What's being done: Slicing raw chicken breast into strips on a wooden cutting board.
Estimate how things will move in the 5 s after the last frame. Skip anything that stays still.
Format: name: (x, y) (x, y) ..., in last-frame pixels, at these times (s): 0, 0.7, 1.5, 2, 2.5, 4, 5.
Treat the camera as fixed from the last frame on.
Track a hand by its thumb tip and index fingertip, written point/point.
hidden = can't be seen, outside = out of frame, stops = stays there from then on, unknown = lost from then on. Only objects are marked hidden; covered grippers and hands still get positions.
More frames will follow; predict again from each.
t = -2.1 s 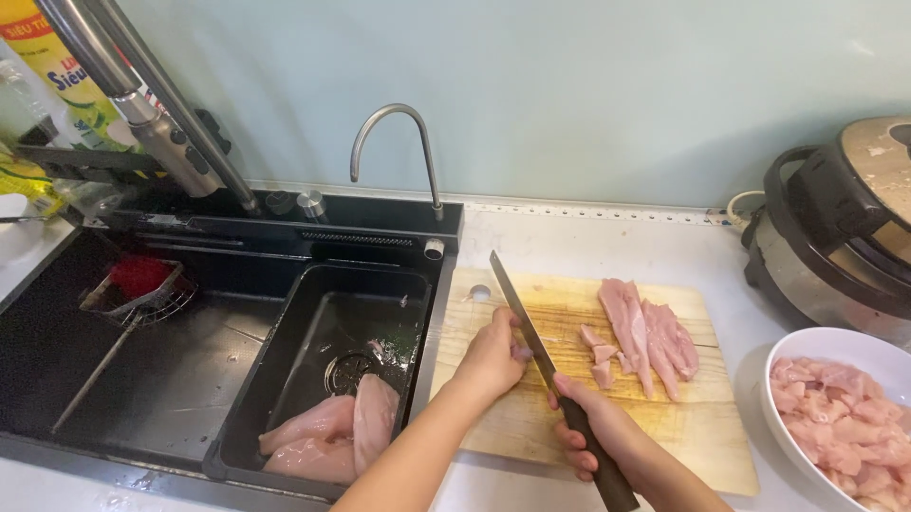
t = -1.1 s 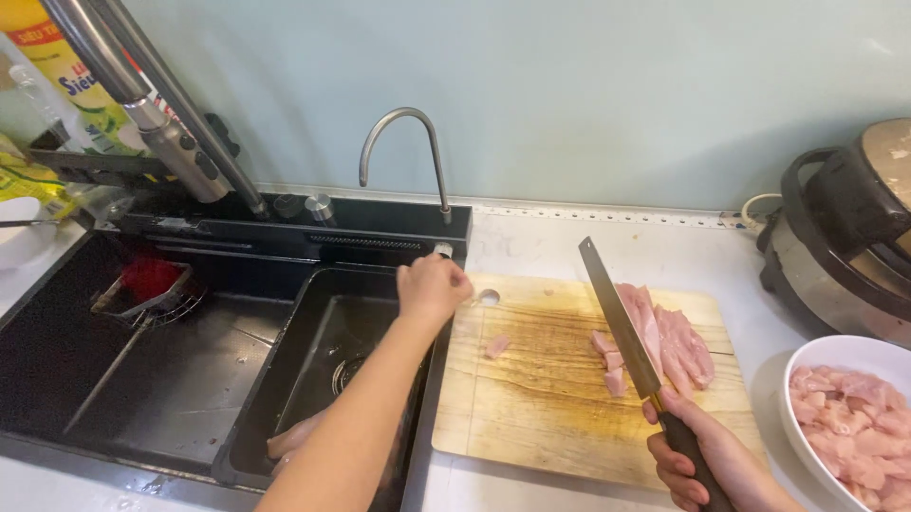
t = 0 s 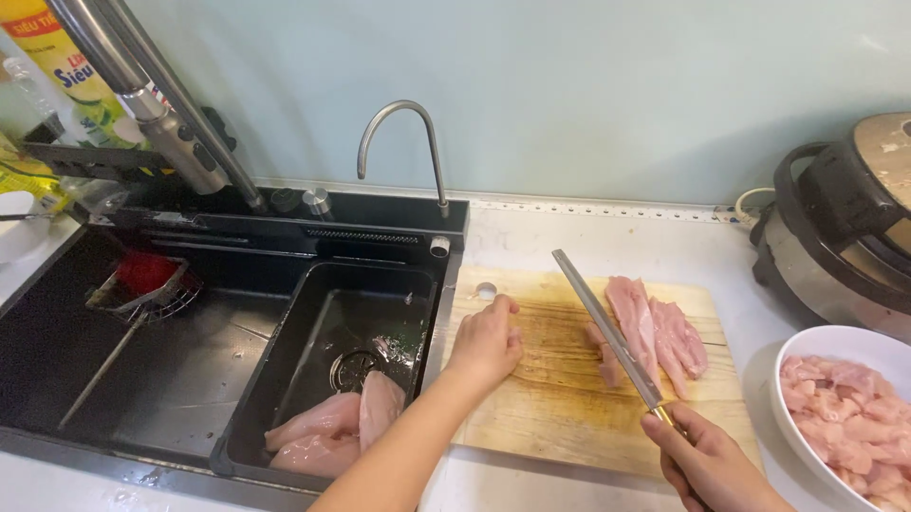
cleaver knife with dark handle: (631, 363) (620, 412) (592, 388) (601, 406) (643, 369) (614, 380) (629, 374)
left hand: (513, 340)/(511, 312) (493, 343)/(490, 333) (469, 335)/(464, 316) (476, 330)/(473, 309) (528, 342)/(530, 318) (498, 361)/(490, 322) (493, 340)/(497, 314)
right hand: (646, 417)/(652, 435) (657, 476)/(679, 489) (614, 448)/(640, 467) (645, 462)/(668, 472) (667, 418)/(662, 462) (640, 461)/(667, 499) (651, 458)/(676, 494)

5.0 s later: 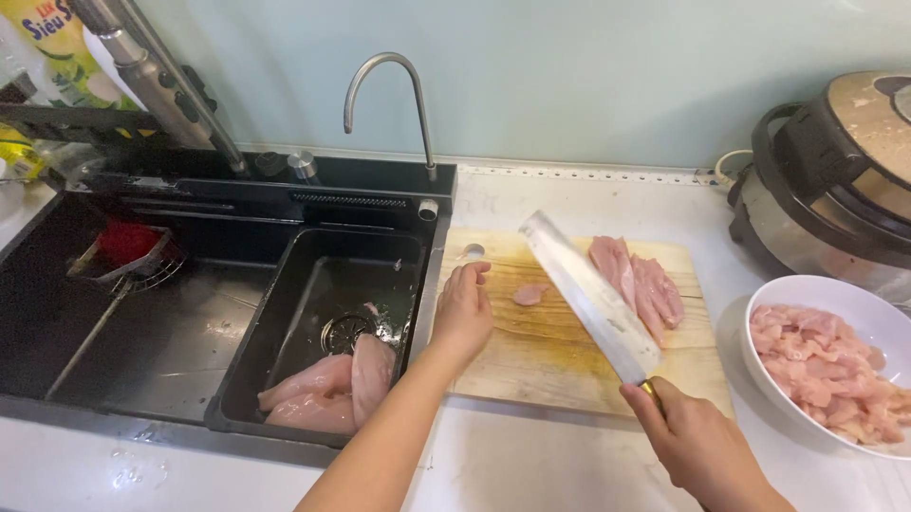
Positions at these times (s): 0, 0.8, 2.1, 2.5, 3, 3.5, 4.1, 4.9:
cleaver knife with dark handle: (609, 324) (650, 315) (652, 334) (624, 294) (589, 351) (626, 337) (613, 325) (638, 308)
small raw chicken piece: (595, 305) (595, 305) (547, 288) (523, 289) (523, 289) (523, 289) (523, 289) hidden
left hand: (480, 297)/(483, 272) (543, 312)/(542, 286) (547, 306)/(555, 288) (489, 300)/(481, 262) (487, 318)/(480, 285) (491, 317)/(484, 285) (490, 304)/(491, 277) (805, 330)/(805, 280)
right hand: (628, 399)/(650, 432) (660, 352)/(667, 400) (667, 388)/(674, 431) (633, 369)/(654, 404) (614, 405)/(640, 436) (661, 410)/(677, 432) (633, 384)/(653, 431) (673, 388)/(672, 436)

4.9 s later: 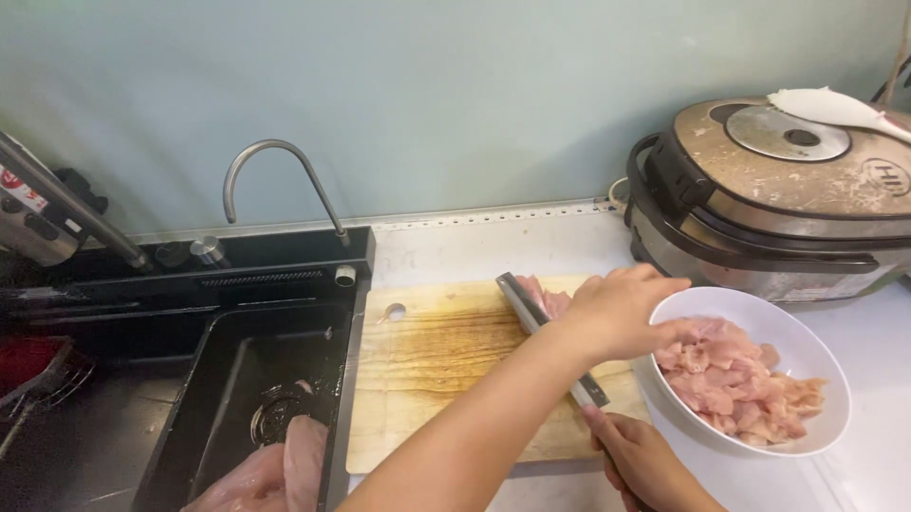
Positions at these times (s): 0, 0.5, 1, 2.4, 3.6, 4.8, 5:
cleaver knife with dark handle: (548, 334) (566, 352) (549, 329) (582, 342) (589, 332) (484, 342) (485, 334)
small raw chicken piece: hidden (509, 365) (458, 346) hidden hidden hidden hidden
raw chicken strip: (530, 290) (530, 290) (530, 290) (530, 290) (501, 279) (465, 335) (461, 339)
left hand: (678, 338)/(672, 290) (505, 363)/(518, 336) (440, 332)/(435, 327) (493, 361)/(497, 328) (508, 263)/(492, 238) (459, 331)/(452, 327) (449, 325)/(442, 325)
right hand: (588, 409)/(598, 455) (583, 394)/(592, 442) (568, 401)/(592, 437) (600, 380)/(600, 426) (590, 390)/(598, 403) (504, 367)/(515, 398) (505, 355)/(510, 382)

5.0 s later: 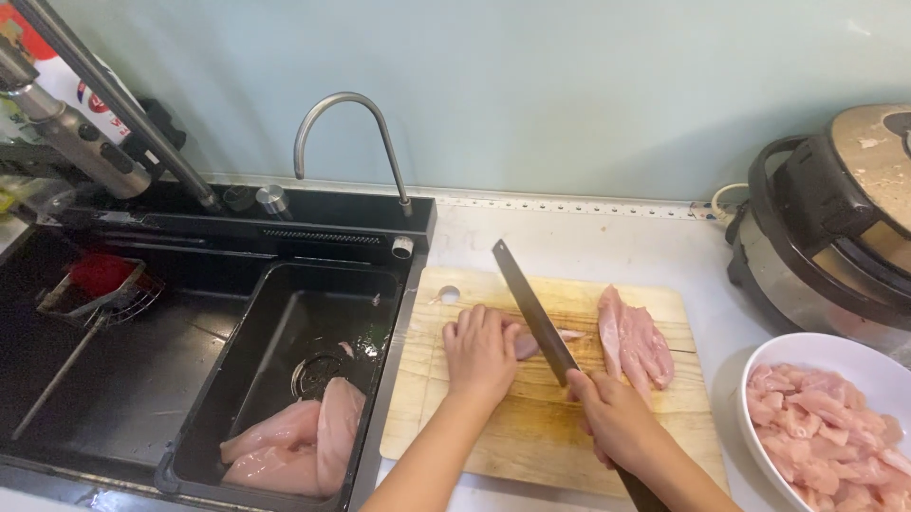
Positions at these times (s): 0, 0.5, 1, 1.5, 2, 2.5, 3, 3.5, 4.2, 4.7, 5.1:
cleaver knife with dark handle: (552, 346) (542, 368) (553, 345) (509, 350) (523, 363) (510, 369) (590, 348) (588, 365) (574, 352) (569, 351) (625, 328)
raw chicken strip: (524, 344) (510, 346) (502, 348) (494, 349) (487, 350) (481, 350) (474, 351) (486, 345) (511, 343) (509, 342) (507, 336)
left hand: (514, 327)/(506, 326) (506, 338)/(499, 327) (490, 333)/(483, 328) (495, 343)/(486, 332) (472, 333)/(466, 333) (476, 337)/(466, 330) (458, 364)/(483, 326) (484, 354)/(481, 317) (494, 320)/(499, 313) (498, 324)/(494, 317) (456, 317)/(450, 306)
right hand: (572, 374)/(572, 402) (569, 411)/(574, 436) (577, 380)/(575, 411) (525, 387)/(535, 417) (551, 402)/(553, 431) (532, 410)/(535, 447) (617, 374)/(608, 405) (618, 436)/(621, 437) (611, 401)/(597, 431) (586, 425)/(594, 438) (646, 448)/(665, 465)

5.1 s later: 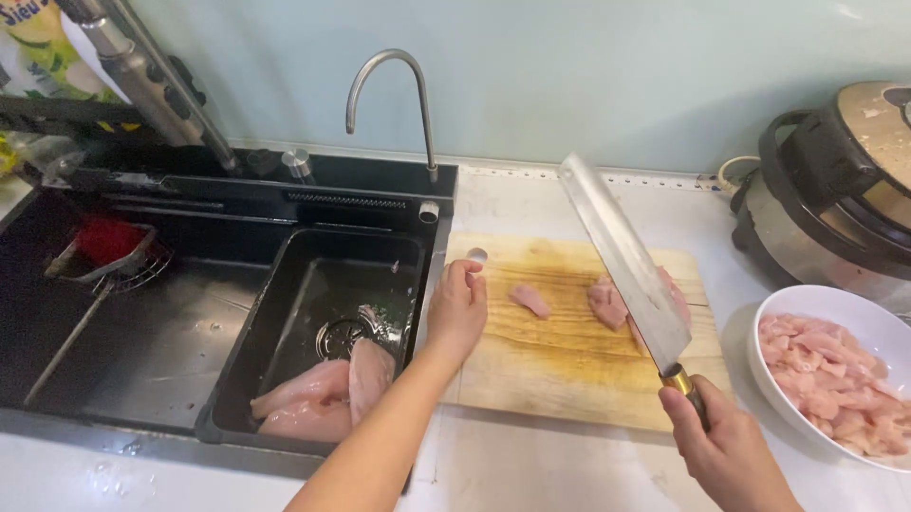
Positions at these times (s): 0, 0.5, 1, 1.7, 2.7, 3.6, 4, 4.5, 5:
cleaver knife with dark handle: (641, 292) (605, 362) (640, 300) (582, 334) (580, 346) (602, 344) (598, 343) (627, 312) (604, 305)
raw chicken strip: (530, 299) (538, 288) (547, 278) hidden (529, 271) (506, 282) (507, 283) (523, 278) (841, 335)
left hand: (480, 280)/(474, 270) (494, 312)/(491, 297) (540, 286)/(538, 274) (483, 297)/(482, 286) (478, 298)/(475, 285) (486, 282)/(479, 263) (493, 278)/(484, 270) (517, 275)/(505, 265) (845, 304)/(818, 270)
right hand: (661, 399)/(677, 415) (641, 438)/(667, 461) (662, 372)/(671, 410) (627, 374)/(640, 401) (615, 398)/(644, 426) (651, 401)/(663, 419) (634, 398)/(659, 431) (650, 351)/(650, 400) (644, 376)/(634, 417)

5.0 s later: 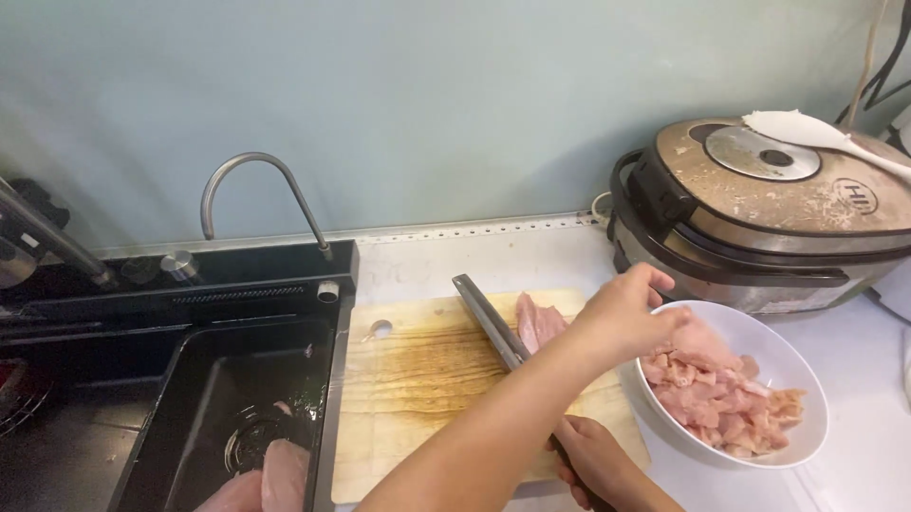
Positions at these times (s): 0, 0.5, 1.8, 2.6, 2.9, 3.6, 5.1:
cleaver knife with dark handle: (507, 344) (564, 346) (509, 385) (532, 396) (534, 409) (546, 380) (541, 339)
raw chicken strip: (695, 338) (719, 371) stops
small raw chicken chunk: (504, 339) (505, 342) hidden (434, 382) (434, 382) (434, 382) hidden
left hand: (683, 315)/(662, 287) (495, 358)/(502, 332) (416, 375)/(396, 346) (407, 383)/(396, 365) (409, 387)/(400, 369) (411, 386)/(402, 366) (672, 320)/(666, 272)
right hand: (551, 407)/(551, 450) (584, 390)/(586, 433) (556, 438)/(572, 434) (566, 459)/(596, 493) (569, 472)/(602, 502) (584, 457)/(601, 479) (586, 421)/(593, 464)

